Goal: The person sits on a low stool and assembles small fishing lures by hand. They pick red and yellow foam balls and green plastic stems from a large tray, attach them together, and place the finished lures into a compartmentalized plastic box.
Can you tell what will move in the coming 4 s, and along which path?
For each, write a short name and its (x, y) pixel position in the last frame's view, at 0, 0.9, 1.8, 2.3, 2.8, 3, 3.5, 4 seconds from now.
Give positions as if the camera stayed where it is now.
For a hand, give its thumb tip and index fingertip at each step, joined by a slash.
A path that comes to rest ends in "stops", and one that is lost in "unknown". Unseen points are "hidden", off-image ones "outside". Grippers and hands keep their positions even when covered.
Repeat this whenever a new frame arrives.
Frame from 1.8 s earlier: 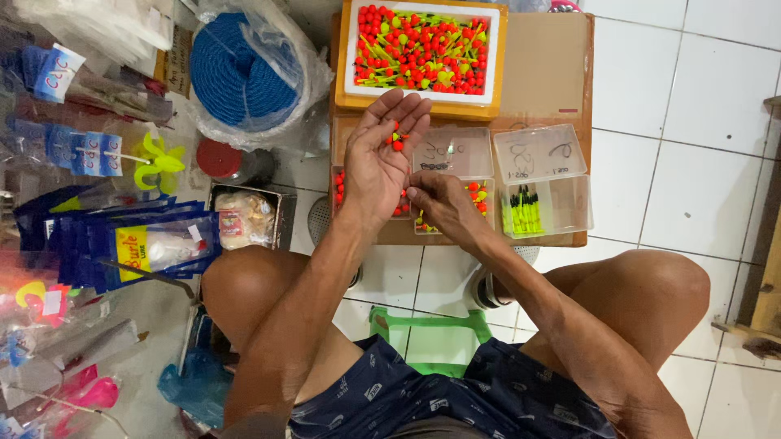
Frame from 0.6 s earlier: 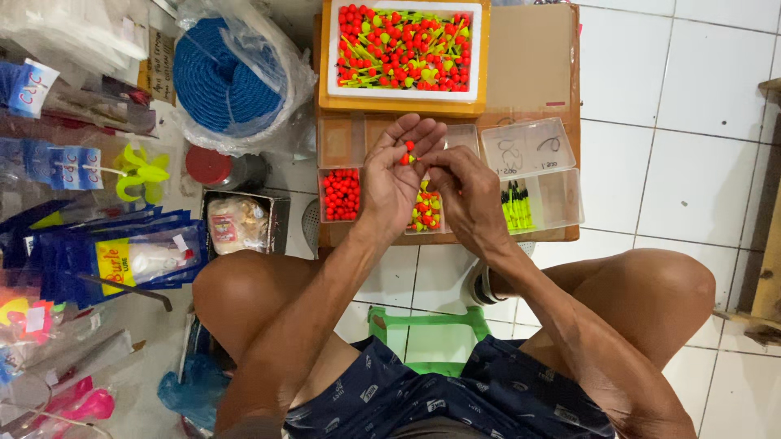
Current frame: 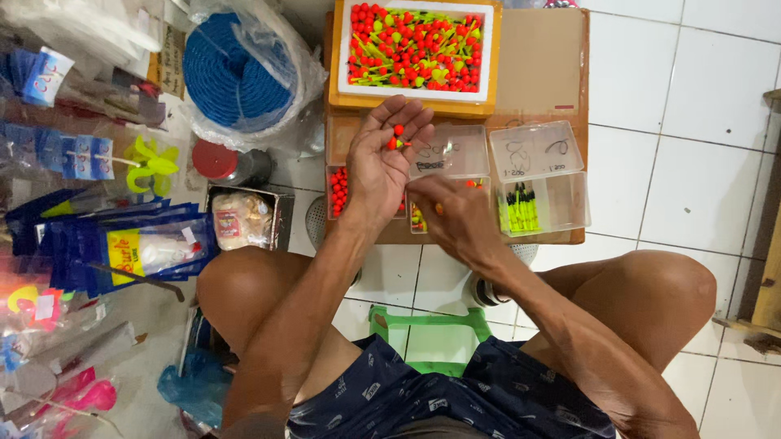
red and yellow foam float: (395, 144) (421, 167) (393, 142) (435, 163) hidden hidden hidden hidden
red and yellow foam float: (399, 129) (447, 155) (469, 174) (481, 185) hidden hidden hidden hidden
left hand: (394, 134)/(400, 101) (426, 145)/(441, 126) (391, 129)/(399, 93) (436, 153)/(448, 112) (419, 126)/(441, 104) (413, 122)/(432, 105) (414, 123)/(435, 108) (422, 141)/(439, 128)
right hand: (413, 191)/(402, 189) (448, 152)/(446, 149) (422, 182)/(413, 172) (446, 166)/(447, 161) (491, 178)/(491, 176) (495, 196)/(489, 202) (482, 202)/(479, 205) (473, 157)/(467, 150)

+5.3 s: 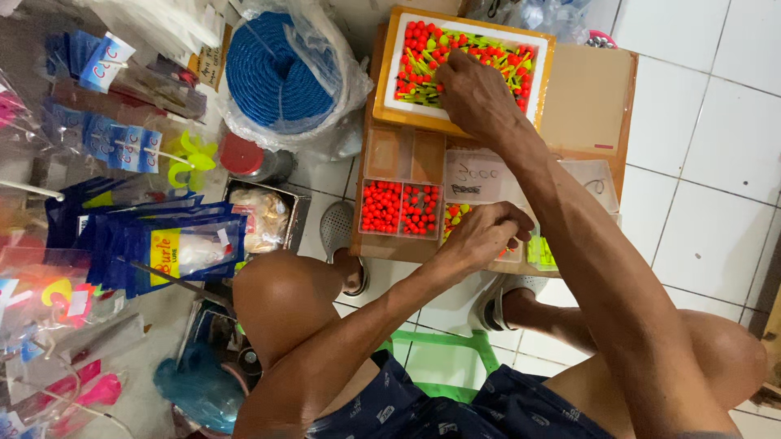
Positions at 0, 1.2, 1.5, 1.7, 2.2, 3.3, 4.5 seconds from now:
green stems with black tips: hidden (500, 79) (507, 168) (502, 186) (488, 181) (501, 187) (491, 173)
small red float with thin stem: hidden hidden hidden hidden (517, 207) (523, 213) (509, 223)
left hand: (512, 225)/(532, 232) (456, 151)/(481, 149) (476, 162)/(504, 162) (503, 170)/(520, 169) (486, 169)/(492, 175) (499, 187)/(511, 185) (492, 171)/(497, 145)
right hand: (445, 88)/(447, 82) (497, 90)/(492, 95) (495, 195)/(486, 185) (490, 220)/(478, 213) (513, 210)/(511, 202) (529, 198)/(517, 191) (514, 227)/(510, 223)

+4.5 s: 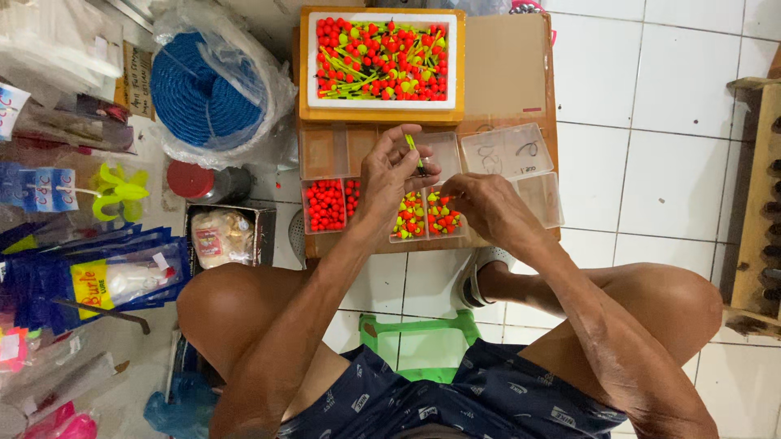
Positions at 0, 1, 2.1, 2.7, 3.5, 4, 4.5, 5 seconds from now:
green stems with black tips: (415, 154) (455, 173) (496, 212) hidden hidden hidden hidden hidden
left hand: (414, 151)/(415, 126) (452, 189)/(452, 158) (457, 177)/(464, 148) (447, 173)/(458, 159) (436, 171)/(449, 164) (416, 199)/(432, 189) (408, 192)/(431, 184) (409, 198)/(427, 186)
right hand: (450, 202)/(445, 199) (466, 168)/(460, 161) (508, 209)/(510, 203) (495, 214)/(485, 195) (473, 209)/(466, 206) (450, 225)/(442, 229) (461, 212)/(456, 217) (457, 214)/(450, 216)

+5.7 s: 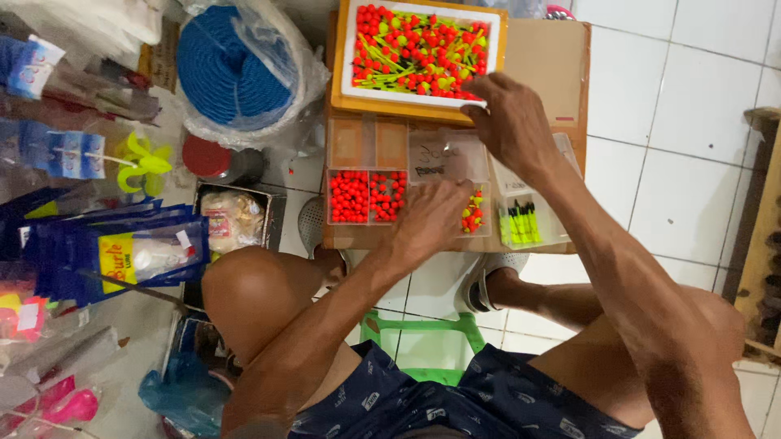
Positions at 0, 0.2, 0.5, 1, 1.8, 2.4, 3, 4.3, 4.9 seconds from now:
left hand: (446, 203)/(459, 198) (450, 216)/(465, 203) (447, 217)/(460, 203) (444, 221)/(461, 202) (448, 204)/(459, 199) (442, 147)/(470, 145) (463, 169)/(480, 165) (478, 191)/(490, 165) (493, 199)/(497, 172)
right hand: (464, 107)/(461, 86) (434, 76)/(436, 48) (430, 78)/(420, 56) (426, 65)/(431, 68) (449, 62)/(437, 65) (464, 161)/(452, 159) (482, 175)/(476, 165) (489, 188)/(472, 179) (491, 193)/(485, 195)

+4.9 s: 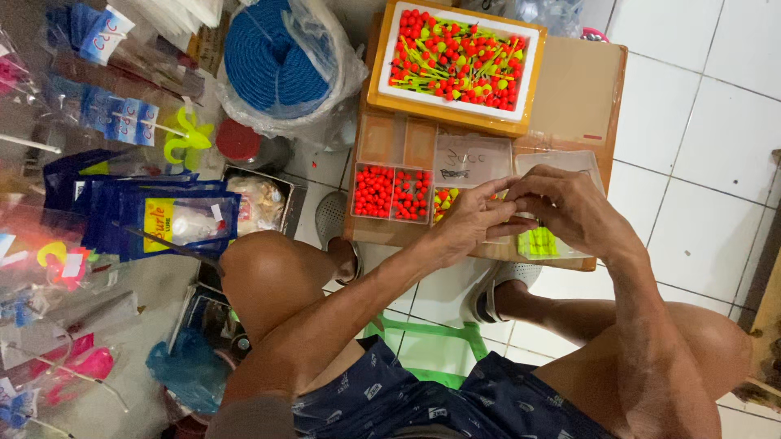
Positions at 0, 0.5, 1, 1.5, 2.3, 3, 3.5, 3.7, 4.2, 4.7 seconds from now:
yellow-green foam float: hidden hidden hidden hidden hidden (493, 205) (495, 181) (493, 182) hidden hidden
left hand: (519, 206)/(524, 181) (509, 236)/(515, 223) (530, 271)/(528, 236) (519, 244)/(511, 225) (505, 219)/(510, 215) (496, 195)/(510, 174) (499, 167)/(504, 119) (478, 133)/(499, 112) (454, 124)/(472, 109) (451, 148)/(465, 133)
right hand: (518, 200)/(511, 201) (429, 190)/(425, 189) (432, 183)/(430, 179) (416, 206)/(407, 202) (417, 219)/(405, 227) (509, 202)/(501, 195) (510, 181)/(501, 176) (509, 183)/(503, 178) (507, 212)/(510, 215) (520, 186)/(508, 187)

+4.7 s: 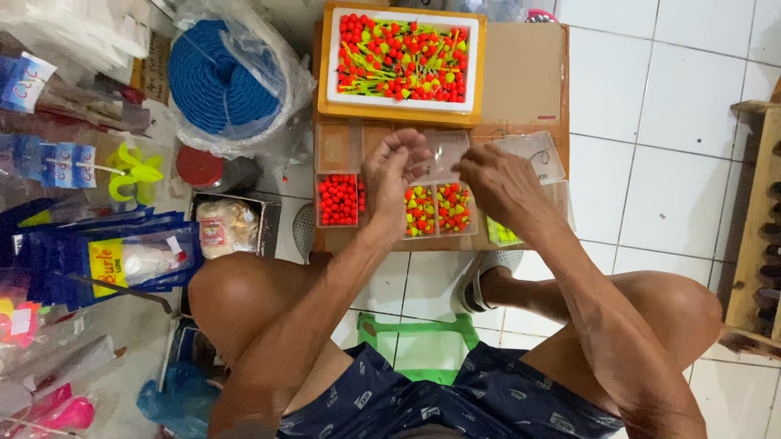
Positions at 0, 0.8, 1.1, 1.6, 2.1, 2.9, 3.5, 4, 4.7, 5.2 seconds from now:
yellow float with dark stem: hidden hidden hidden hidden hidden hidden hidden hidden (405, 140) (443, 178)
left hand: (403, 151)/(414, 135) (468, 191)/(485, 188) (466, 189)/(482, 186) (461, 194)/(483, 190) (461, 195)/(483, 194) (463, 197)/(484, 197) (459, 195)/(480, 194) (452, 187)/(472, 182) (417, 135)/(420, 117) (460, 177)/(468, 164)
right hand: (477, 179)/(466, 182) (463, 113)/(453, 110) (461, 110)/(456, 110) (442, 63)/(431, 52) (435, 74)/(429, 67) (402, 64)/(393, 70) (390, 81)/(401, 76) (402, 66)/(419, 70) (429, 155)/(428, 167) (462, 206)/(462, 192)

